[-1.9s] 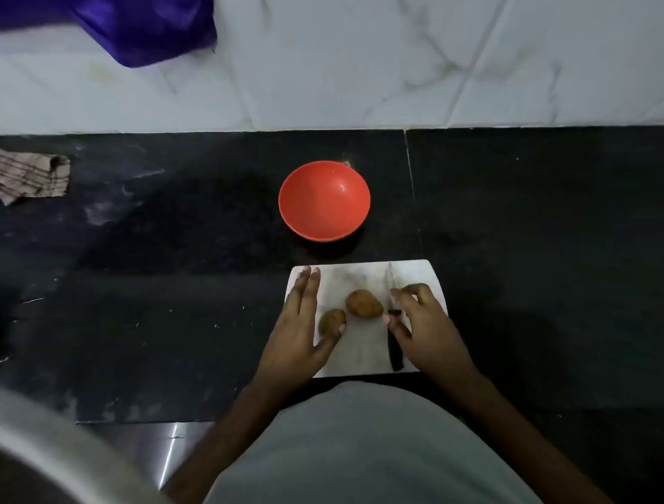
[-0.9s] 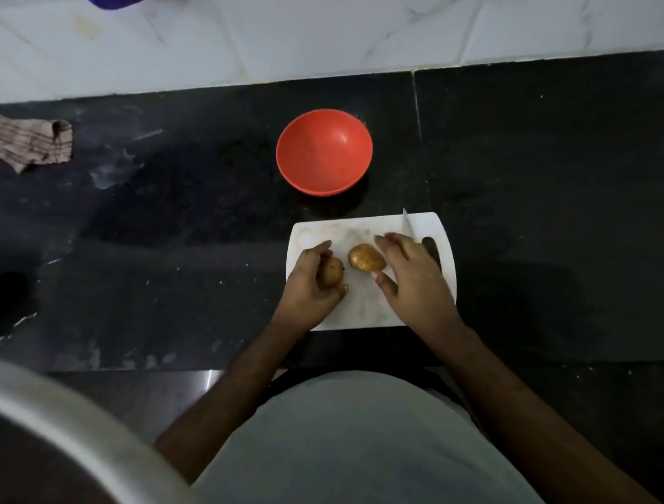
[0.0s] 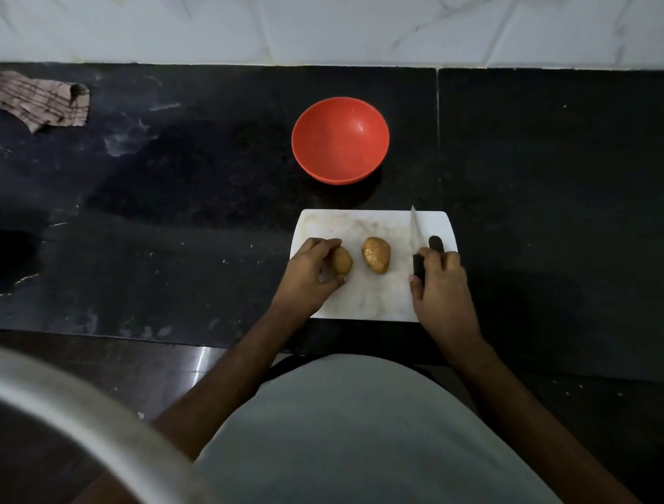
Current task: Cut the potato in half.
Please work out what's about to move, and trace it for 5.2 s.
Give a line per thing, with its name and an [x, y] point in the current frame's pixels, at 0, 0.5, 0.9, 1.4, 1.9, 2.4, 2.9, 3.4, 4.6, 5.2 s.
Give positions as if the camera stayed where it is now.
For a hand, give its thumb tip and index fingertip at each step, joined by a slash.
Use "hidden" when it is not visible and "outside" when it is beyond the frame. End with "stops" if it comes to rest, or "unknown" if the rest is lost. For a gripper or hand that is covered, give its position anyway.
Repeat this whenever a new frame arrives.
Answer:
black-handled knife: [418, 253] [387, 240] [364, 268] [353, 269] [357, 271] [359, 274] [359, 273] [355, 268] [371, 300] [362, 287]
left hand: [344, 278]/[339, 242] [351, 274]/[332, 240] [344, 270]/[335, 241] [346, 268]/[336, 251] [341, 265]/[335, 250] [336, 266]/[336, 251] [337, 266]/[336, 251] [338, 266]/[336, 252] [344, 268]/[338, 241] [343, 272]/[332, 252]
right hand: [414, 277]/[422, 251] [390, 266]/[384, 235] [363, 279]/[364, 278] [356, 276]/[366, 289] [367, 283]/[368, 281] [368, 288]/[369, 283] [367, 288]/[368, 282] [365, 282]/[364, 282] [374, 313]/[381, 318] [362, 295]/[371, 302]

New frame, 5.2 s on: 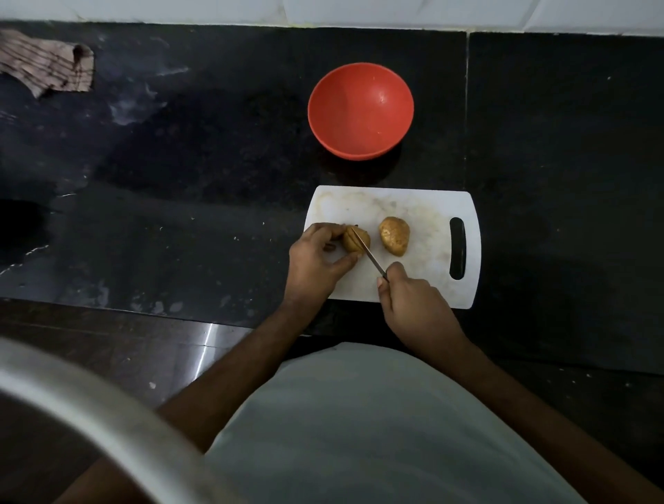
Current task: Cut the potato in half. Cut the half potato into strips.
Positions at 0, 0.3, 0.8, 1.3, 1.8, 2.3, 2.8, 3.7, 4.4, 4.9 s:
black-handled knife: [380, 269] [369, 262] [371, 257] [376, 268] [405, 218] [416, 207] [373, 248] [369, 220] [382, 228] [377, 247]
larger whole potato: [394, 235] [394, 235] [394, 235] [394, 235] [393, 236] [420, 223] stops
right hand: [379, 277]/[388, 285] [370, 270]/[378, 275] [375, 264]/[382, 273] [380, 281]/[386, 284] [392, 257]/[411, 231] [401, 237]/[426, 222] [368, 261]/[369, 239] [367, 235]/[365, 215] [371, 239]/[371, 228] [376, 254]/[377, 253]

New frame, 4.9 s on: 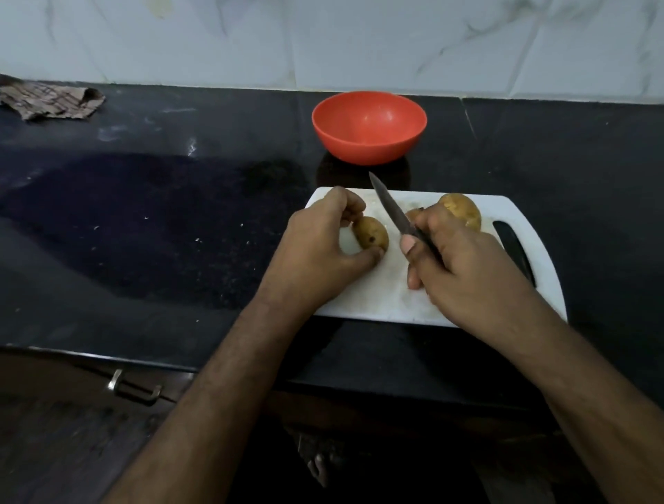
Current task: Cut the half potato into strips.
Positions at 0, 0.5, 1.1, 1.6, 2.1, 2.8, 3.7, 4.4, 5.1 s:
black-handled knife: [406, 227] [406, 244] [390, 223] [443, 288] [424, 235] [384, 244] [403, 253] [389, 254] [381, 254]
smaller potato: [370, 234] [375, 236] [375, 237] [376, 236] [359, 237] [359, 237] [355, 245] [361, 249] [361, 249]
left hand: [380, 249]/[363, 208] [382, 245]/[370, 223] [385, 245]/[384, 228] [385, 244]/[375, 209] [376, 250]/[357, 210] [373, 250]/[355, 230] [369, 260]/[357, 223] [371, 260]/[352, 230] [370, 255]/[356, 241]
right hand: [405, 236]/[406, 239] [410, 241]/[421, 263] [409, 237]/[409, 249] [436, 294]/[465, 319] [423, 242]/[443, 268] [386, 247]/[396, 263] [404, 257]/[411, 262] [389, 255]/[401, 273] [388, 269]/[390, 273]

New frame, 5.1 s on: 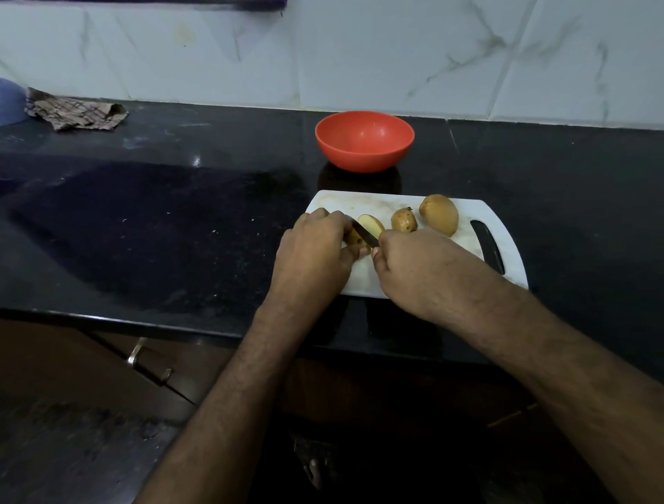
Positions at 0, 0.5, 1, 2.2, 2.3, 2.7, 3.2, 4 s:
black-handled knife: [372, 241] [366, 233] [391, 267] [406, 216] [409, 233] [406, 231] [388, 227] [431, 295]
smaller potato: [356, 239] [354, 238] [352, 236] [339, 231] [340, 232] [349, 233] [345, 236] [348, 231]
potato strip: hidden hidden [359, 234] [380, 250] [389, 266] [398, 272] [373, 263] [377, 256]
left hand: [364, 243]/[352, 233] [356, 241]/[358, 238] [358, 245]/[352, 214] [343, 240]/[341, 216] [333, 238]/[340, 214] [332, 234]/[349, 213] [343, 245]/[339, 206] [376, 254]/[370, 223]
right hand: [379, 252]/[380, 258] [385, 254]/[376, 239] [398, 280]/[408, 287] [393, 251]/[398, 241] [407, 263]/[402, 257] [400, 254]/[397, 248] [383, 258]/[380, 239] [422, 301]/[432, 318]

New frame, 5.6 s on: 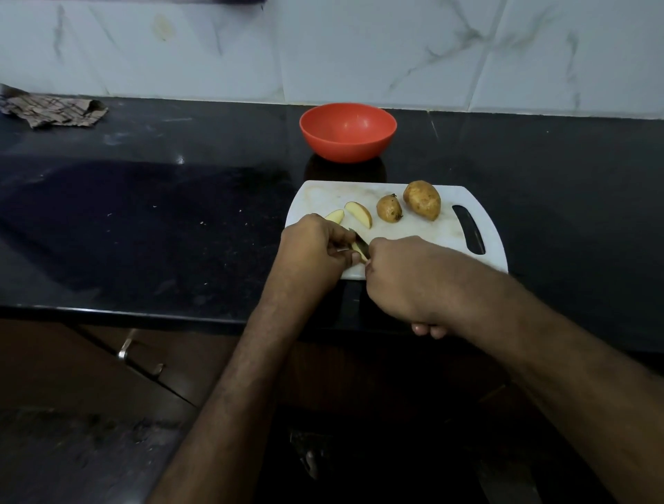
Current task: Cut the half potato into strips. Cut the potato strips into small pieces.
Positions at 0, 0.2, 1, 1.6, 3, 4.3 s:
black-handled knife: [364, 249] [366, 254] [409, 288] [408, 256] [389, 200] [412, 272]
potato wedge: [359, 214] [359, 214] [359, 214] [359, 214] [373, 216] [377, 220]
left hand: [353, 254]/[354, 237] [353, 252]/[353, 236] [354, 249]/[349, 221] [348, 247]/[350, 232] [373, 254]/[353, 222] [374, 245]/[371, 242]
right hand: [376, 264]/[381, 269] [382, 274]/[390, 283] [409, 293]/[431, 316] [405, 259]/[413, 273] [380, 212]/[392, 218] [406, 274]/[430, 292]

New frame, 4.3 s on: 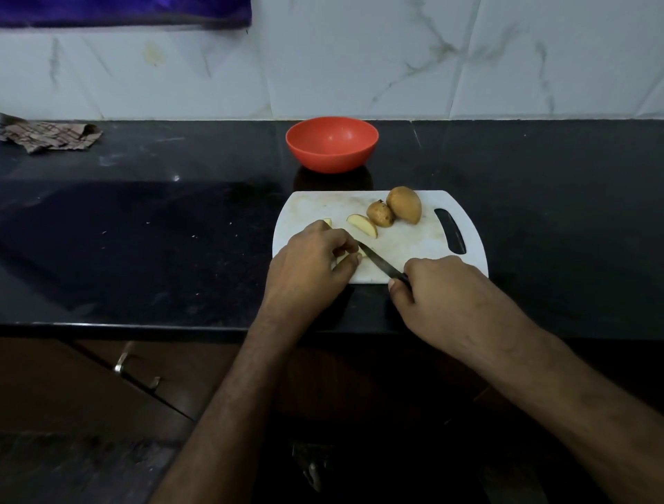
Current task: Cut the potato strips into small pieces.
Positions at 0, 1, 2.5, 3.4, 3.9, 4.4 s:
black-handled knife: [394, 273] [383, 274] [352, 274] [387, 233] [433, 217] [356, 224]
potato strip: [353, 257] [351, 257] [326, 263] hidden hidden hidden
small potato pieces: hidden hidden [361, 253] [382, 247] [412, 240] hidden
left hand: [359, 250]/[356, 247] [343, 262]/[341, 246] [331, 260]/[329, 257] [370, 247]/[370, 241] [404, 237]/[393, 221] [314, 229]/[307, 213]
right hand: [388, 275]/[412, 292] [377, 279]/[394, 292] [354, 290]/[364, 285] [388, 251]/[392, 232] [419, 232]/[425, 218] [346, 232]/[363, 245]

